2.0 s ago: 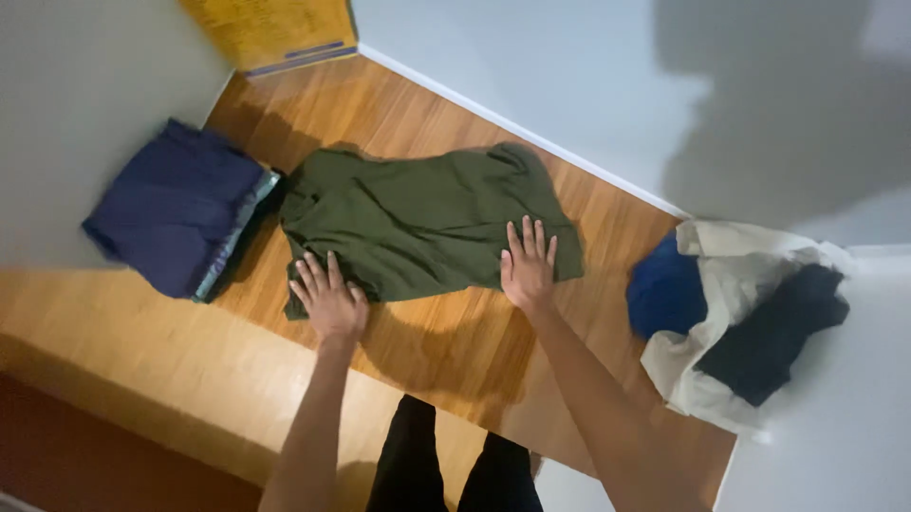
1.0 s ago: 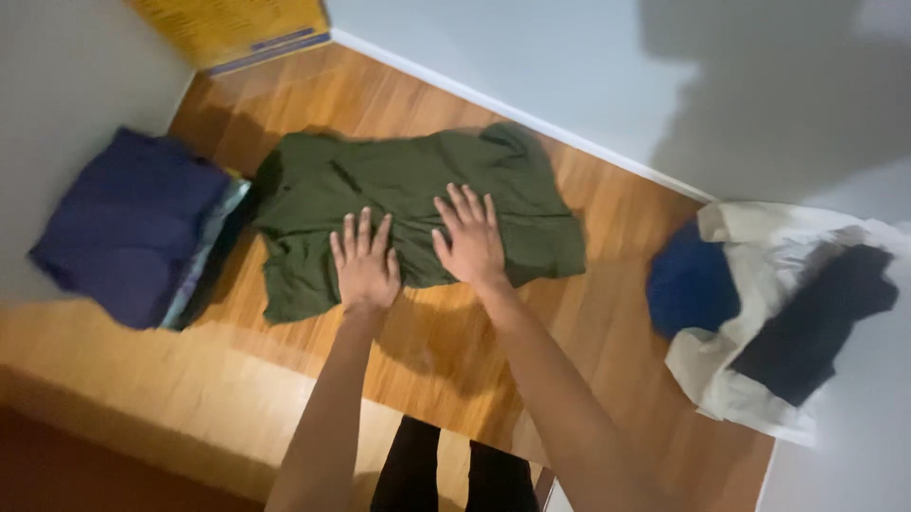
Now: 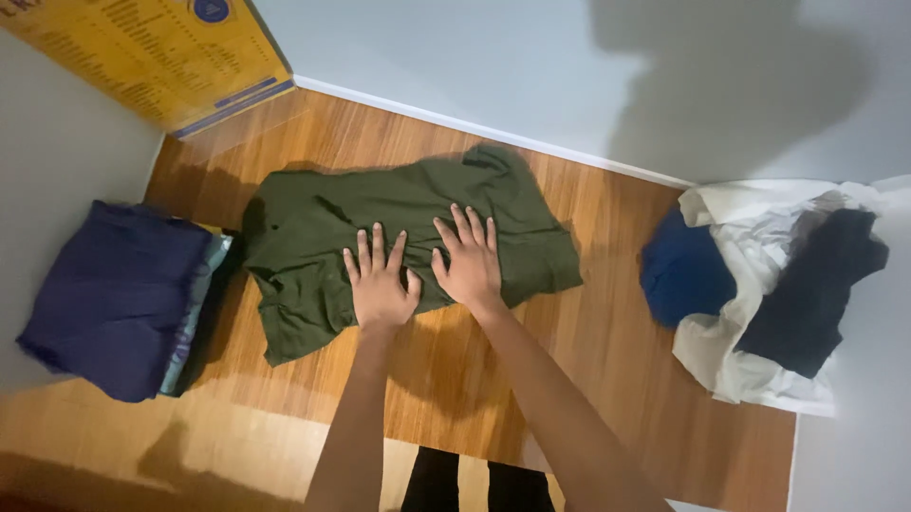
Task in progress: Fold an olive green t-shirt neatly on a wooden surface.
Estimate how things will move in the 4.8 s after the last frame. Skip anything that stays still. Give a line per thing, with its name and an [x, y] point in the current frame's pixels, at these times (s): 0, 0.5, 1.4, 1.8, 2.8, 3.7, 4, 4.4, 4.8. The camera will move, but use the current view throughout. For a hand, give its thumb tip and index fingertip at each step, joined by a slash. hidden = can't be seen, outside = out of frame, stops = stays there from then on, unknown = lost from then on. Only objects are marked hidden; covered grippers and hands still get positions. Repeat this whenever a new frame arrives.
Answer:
left hand: [410, 272]/[401, 231] [412, 269]/[403, 227] [413, 269]/[402, 224] [400, 265]/[402, 228] [413, 275]/[407, 230] [415, 283]/[387, 236] stops
right hand: [437, 251]/[439, 220] [440, 248]/[443, 219] [435, 251]/[446, 215] [438, 263]/[442, 216] [481, 261]/[484, 231] [489, 266]/[508, 233] [486, 266]/[506, 237] [484, 272]/[508, 246] [487, 272]/[505, 257]

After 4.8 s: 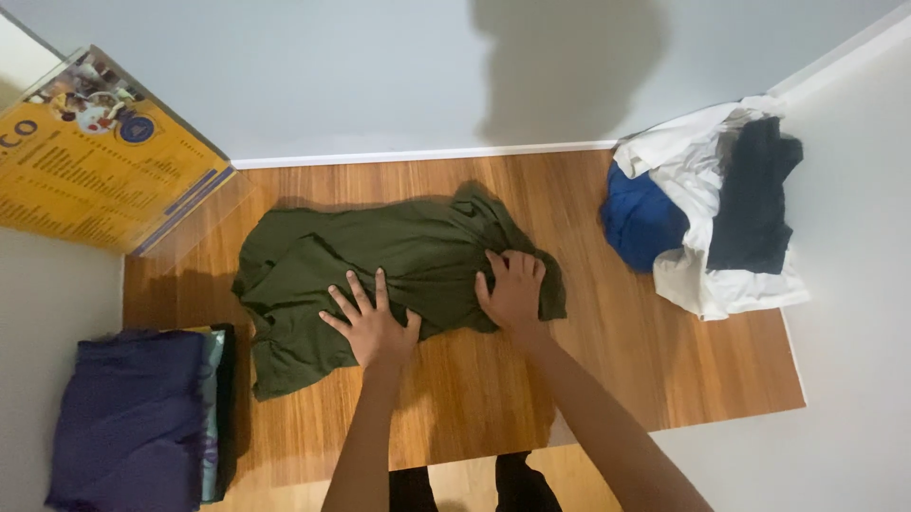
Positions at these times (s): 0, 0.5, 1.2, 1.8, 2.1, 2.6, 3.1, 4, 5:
olive green t-shirt: [393, 276] [392, 279] [405, 280] [404, 281] [401, 282] [414, 302] [418, 302] [427, 311] [439, 320]
left hand: [408, 311]/[377, 269] [410, 313]/[378, 271] [410, 315]/[379, 274] [411, 313]/[381, 271] [414, 320]/[385, 278] [389, 309]/[366, 293] [328, 285]/[317, 249] [314, 306]/[302, 295] [357, 391]/[340, 368]
right hand: [480, 272]/[491, 253] [489, 204]/[471, 177] [519, 188]/[524, 183] [502, 241]/[512, 213] [500, 239]/[511, 214] [516, 233]/[524, 213] [516, 233]/[516, 216] [516, 236]/[516, 219] [551, 253]/[535, 235]

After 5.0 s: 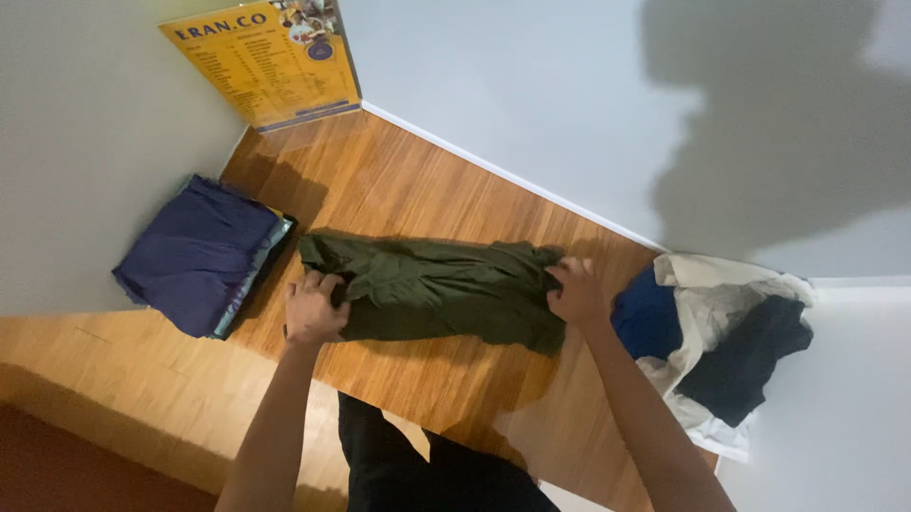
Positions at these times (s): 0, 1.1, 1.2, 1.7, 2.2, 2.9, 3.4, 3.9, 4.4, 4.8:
olive green t-shirt: [436, 290] [432, 295] [430, 295] [429, 298] [428, 289] [423, 297] [428, 303] stops
left hand: [345, 306]/[342, 282] [352, 313]/[357, 301] [354, 299]/[357, 290] [333, 281]/[324, 264] [329, 285]/[312, 270] [349, 348]/[342, 328] [342, 360]/[344, 337] [373, 348]/[367, 313] [383, 337]/[370, 311] [494, 313]/[496, 276]
right hand: [554, 290]/[549, 268] [589, 261]/[594, 259] [565, 256]/[566, 251] [534, 258]/[537, 265] [569, 257]/[575, 249] [540, 321]/[551, 306] [568, 314]/[570, 307] [553, 288]/[571, 275] [549, 289]/[571, 284] [552, 289]/[562, 289]

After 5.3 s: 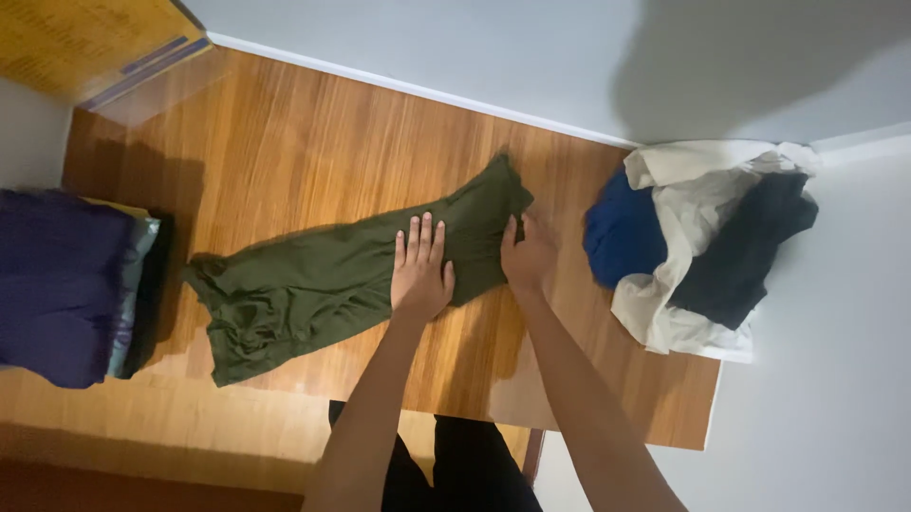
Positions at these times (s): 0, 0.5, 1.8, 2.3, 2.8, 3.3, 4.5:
olive green t-shirt: [359, 276] [355, 278] [332, 303] [331, 298] [324, 299] [333, 298] [331, 295]
left hand: [449, 261]/[437, 221] [451, 260]/[452, 224] [387, 276]/[378, 268] [392, 274]/[388, 261] [383, 258]/[384, 256] [382, 254]/[383, 257] [447, 276]/[396, 250]
right hand: [512, 218]/[525, 214] [498, 220]/[502, 223] [433, 293]/[436, 279] [451, 256]/[457, 247] [386, 282]/[387, 271] [429, 300]/[431, 270] [423, 305]/[459, 267]

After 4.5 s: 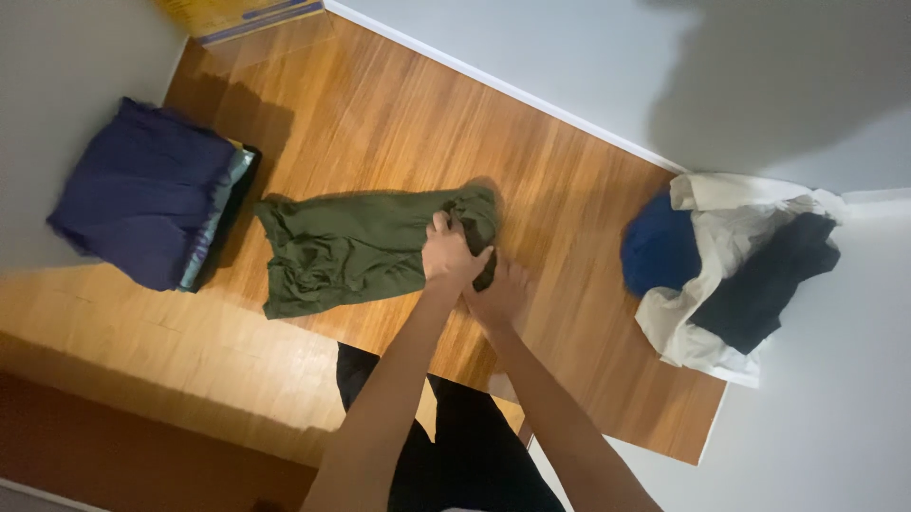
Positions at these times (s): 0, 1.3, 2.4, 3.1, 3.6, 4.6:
olive green t-shirt: [377, 246] [329, 247] [334, 248] [306, 227] [324, 239] [330, 254]
left hand: [490, 251]/[447, 217] [381, 264]/[346, 254] [357, 285]/[354, 291] [321, 283]/[327, 293] [321, 280]/[318, 285] [333, 300]/[325, 277]
right hand: [459, 276]/[500, 248] [399, 231]/[387, 219] [377, 243]/[397, 219] [364, 235]/[371, 218] [360, 220]/[380, 212] [391, 286]/[380, 244]

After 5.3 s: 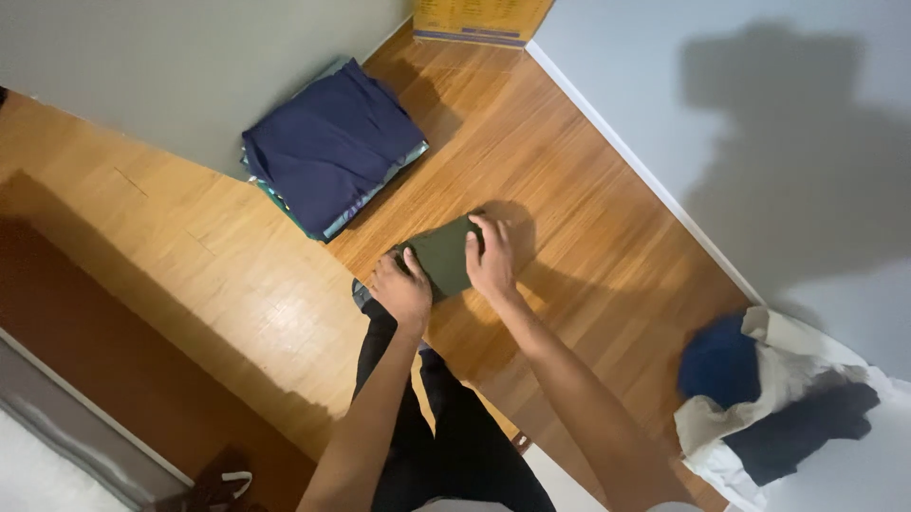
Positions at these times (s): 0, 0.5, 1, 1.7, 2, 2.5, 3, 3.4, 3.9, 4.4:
olive green t-shirt: [444, 257] [445, 252] [444, 269] [408, 212] [383, 196] [330, 180] [347, 148] [338, 104] [346, 97] [348, 96]
left hand: [409, 250]/[399, 255] [414, 244]/[376, 250] [438, 259]/[407, 260] [357, 193]/[350, 186] [322, 172]/[320, 164] [271, 152]/[267, 142] [299, 135]/[283, 140] [314, 124]/[277, 132] [364, 142]/[329, 104] [362, 140]/[326, 100]
right hand: [472, 232]/[472, 216] [452, 227]/[490, 205] [448, 251]/[483, 249] [454, 163]/[460, 164] [425, 139]/[441, 152] [373, 124]/[402, 134] [366, 88]/[399, 97] [359, 52]/[387, 33] [353, 99]/[344, 67] [359, 102]/[363, 51]

